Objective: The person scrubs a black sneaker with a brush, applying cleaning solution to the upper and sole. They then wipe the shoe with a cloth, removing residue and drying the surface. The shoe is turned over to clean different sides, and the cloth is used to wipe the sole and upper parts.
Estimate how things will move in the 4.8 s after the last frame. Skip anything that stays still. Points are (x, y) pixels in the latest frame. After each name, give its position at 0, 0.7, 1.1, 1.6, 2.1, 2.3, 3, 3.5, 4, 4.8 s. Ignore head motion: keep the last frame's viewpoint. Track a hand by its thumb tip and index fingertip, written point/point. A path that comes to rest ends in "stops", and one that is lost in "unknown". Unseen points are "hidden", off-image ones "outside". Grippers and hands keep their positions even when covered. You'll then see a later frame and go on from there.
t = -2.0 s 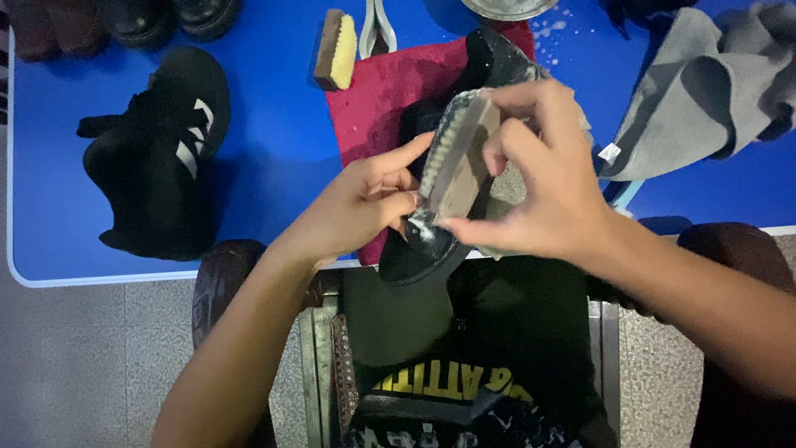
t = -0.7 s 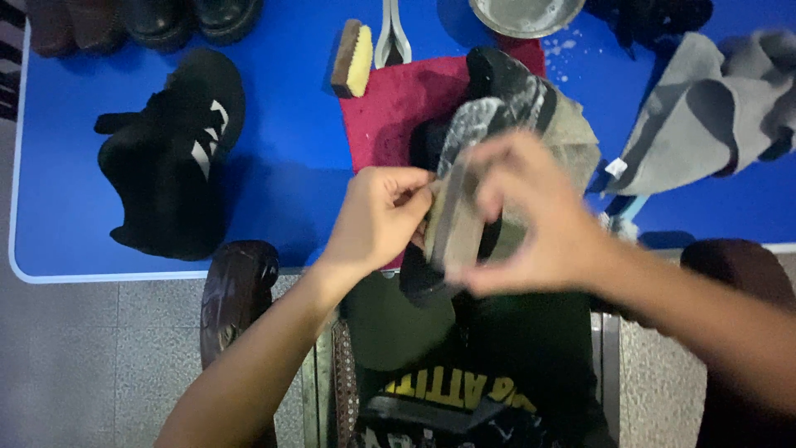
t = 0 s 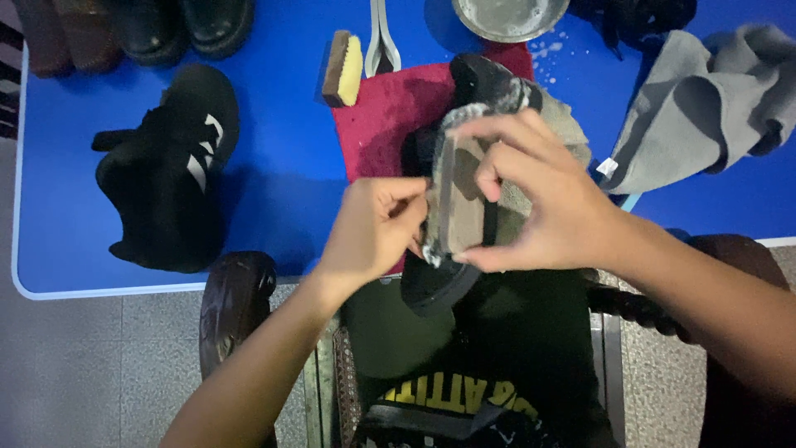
soapy black sneaker with white stripes: (455, 180) (459, 197) (466, 193) (456, 190) (441, 184) (438, 174) (442, 180) (450, 173) stops
wooden scrub brush with pale bristles: (459, 197) (477, 140) (507, 85) (500, 99) (469, 153) (449, 206) (466, 169) (443, 230) (439, 249) (436, 258)
left hand: (427, 202)/(436, 227) (442, 207)/(451, 213) (447, 206)/(451, 157) (429, 194)/(435, 145) (412, 186)/(434, 145) (410, 188)/(434, 143) (410, 187)/(429, 136) (415, 189)/(424, 136) (417, 188)/(432, 139) (416, 192)/(426, 143)
right hand: (455, 255)/(504, 203) (472, 203)/(521, 141) (480, 147)/(535, 32) (483, 161)/(543, 117) (465, 203)/(502, 153) (450, 264)/(492, 208) (455, 220)/(489, 190) (441, 288)/(471, 229) (439, 312)/(469, 257) (436, 321)/(464, 267)

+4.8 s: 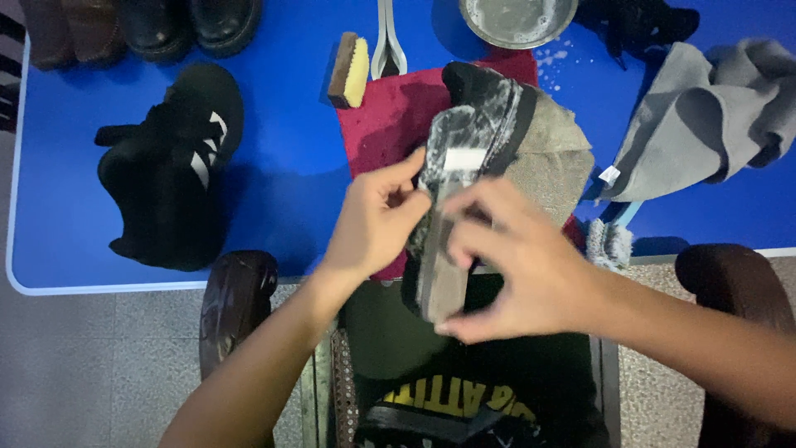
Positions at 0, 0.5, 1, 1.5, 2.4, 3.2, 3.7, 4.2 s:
soapy black sneaker with white stripes: (460, 177) (457, 182) (453, 187) (460, 179) (453, 188) (452, 189) (457, 194) (468, 195)
wooden scrub brush with pale bristles: (444, 261) (467, 212) (470, 178) (448, 225) (483, 165) (472, 174) (505, 96) (545, 78)
left hand: (423, 195)/(434, 146) (425, 192)/(429, 146) (420, 189)/(432, 145) (423, 194)/(428, 149) (419, 192)/(427, 145) (422, 194)/(430, 147) (426, 196)/(429, 147) (437, 206)/(452, 160)
right hand: (442, 324)/(472, 270) (458, 261)/(486, 218) (458, 224)/(505, 189) (446, 275)/(481, 237) (475, 212)/(516, 180) (476, 231)/(509, 180) (488, 143)/(537, 98) (535, 103)/(587, 65)

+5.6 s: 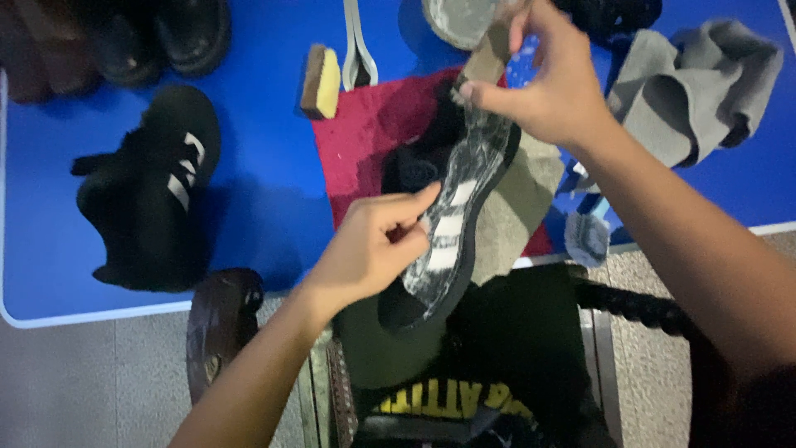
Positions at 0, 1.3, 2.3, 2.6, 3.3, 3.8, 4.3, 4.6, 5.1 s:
soapy black sneaker with white stripes: (451, 207) (440, 203) (430, 195) (436, 200) (410, 189) (404, 189) (391, 191) (392, 193) (386, 198)
wooden scrub brush with pale bristles: (488, 55) (484, 57) (495, 77) (507, 76) (514, 85) (500, 85) (457, 121) (451, 128) (430, 148)
left hand: (421, 232)/(450, 189) (412, 217)/(430, 180) (395, 208)/(411, 170) (403, 217)/(422, 178) (365, 187)/(391, 164) (360, 188)/(384, 156) (349, 185)/(374, 142) (354, 198)/(385, 146) (356, 199)/(385, 151)
right hand: (466, 91)/(520, 51) (469, 90)/(519, 40) (475, 115)/(528, 62) (492, 107)/(539, 57) (500, 114)/(543, 70) (482, 115)/(534, 80) (443, 164)/(486, 117) (445, 179)/(479, 125) (418, 195)/(466, 148)

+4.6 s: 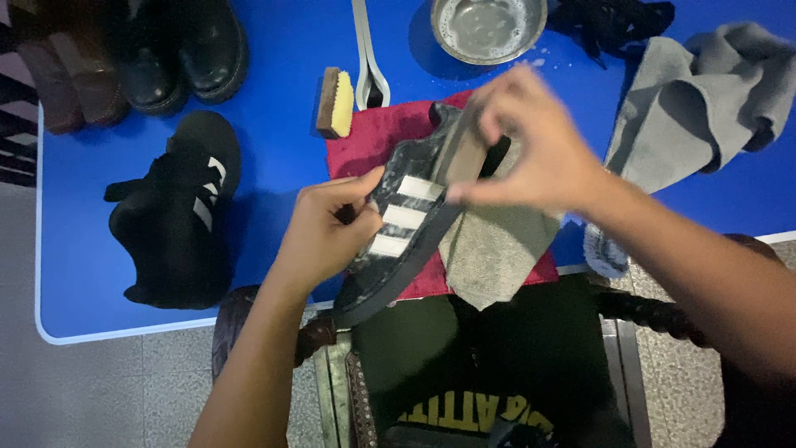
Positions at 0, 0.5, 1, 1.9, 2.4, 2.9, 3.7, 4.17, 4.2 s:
soapy black sneaker with white stripes: (405, 212) (400, 217) (409, 218) (416, 223) (408, 222) (426, 224) (430, 236) (429, 199) (430, 191)
wooden scrub brush with pale bristles: (463, 147) (442, 168) (457, 133) (460, 122) (450, 155) (447, 180) (439, 209) (450, 170) (454, 159)
left hand: (369, 218)/(398, 166) (371, 218)/(398, 170) (377, 218)/(402, 170) (385, 220)/(415, 176) (382, 222)/(400, 179) (402, 235)/(414, 190) (398, 252)/(387, 212) (397, 188)/(399, 151) (397, 183)/(398, 146)
right hand: (458, 197)/(491, 144) (432, 215)/(478, 167) (438, 180)/(499, 136) (437, 172)/(501, 131) (436, 207)/(495, 155) (448, 232)/(492, 166) (443, 269)/(473, 205) (446, 222)/(495, 156) (445, 210)/(497, 147)

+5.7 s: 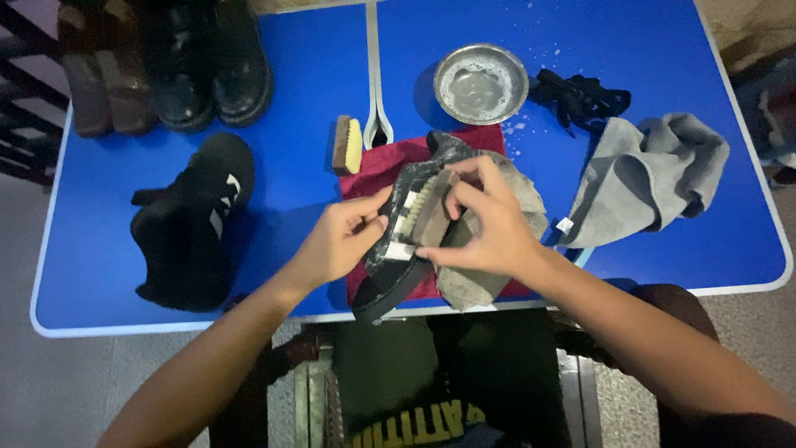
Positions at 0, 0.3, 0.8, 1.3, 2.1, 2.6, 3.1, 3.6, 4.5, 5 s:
wooden scrub brush with pale bristles: (430, 210) (416, 231) (449, 185) (424, 209) (430, 202) (416, 221) (427, 206) (432, 199) (415, 234) (435, 192)
left hand: (383, 223)/(396, 196) (384, 224)/(399, 191) (387, 225)/(392, 192) (380, 226)/(393, 189) (381, 225)/(393, 189) (377, 223)/(387, 191) (382, 229)/(395, 189) (384, 234)/(393, 194) (383, 233)/(386, 202) (380, 238)/(378, 200)
right hand: (419, 247)/(458, 217) (400, 274)/(443, 241) (433, 218)/(479, 190) (417, 250)/(449, 214) (424, 241)/(456, 204) (403, 262)/(444, 220) (418, 247)/(460, 208) (424, 235)/(459, 206) (414, 275)/(445, 231) (423, 225)/(465, 199)

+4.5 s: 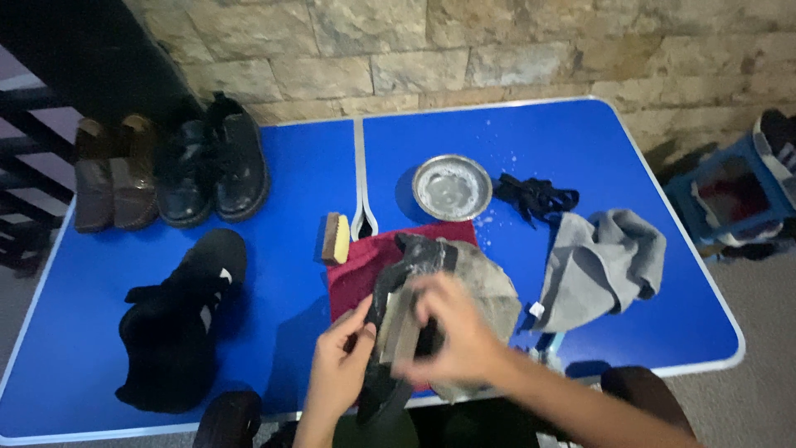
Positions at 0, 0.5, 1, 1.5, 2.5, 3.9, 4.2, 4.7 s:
soapy black sneaker with white stripes: (400, 321) (396, 329) (391, 328) (392, 329) (385, 328) stops
wooden scrub brush with pale bristles: (400, 330) (418, 290) (410, 312) (418, 296) (407, 297) (404, 320) (398, 337) (408, 313)
left hand: (372, 326)/(375, 295) (368, 332)/(367, 295) (366, 336)/(353, 283) (370, 309)/(352, 331) (364, 301)/(362, 327) (368, 298)/(362, 313) (366, 300)/(366, 315) (363, 310)/(365, 309)
right hand: (400, 370)/(428, 327) (408, 320)/(444, 296) (405, 350)/(434, 315) (411, 327)/(442, 299) (399, 333)/(433, 299) (392, 358)/(427, 321) (391, 386)/(422, 334) (399, 348)/(432, 314)

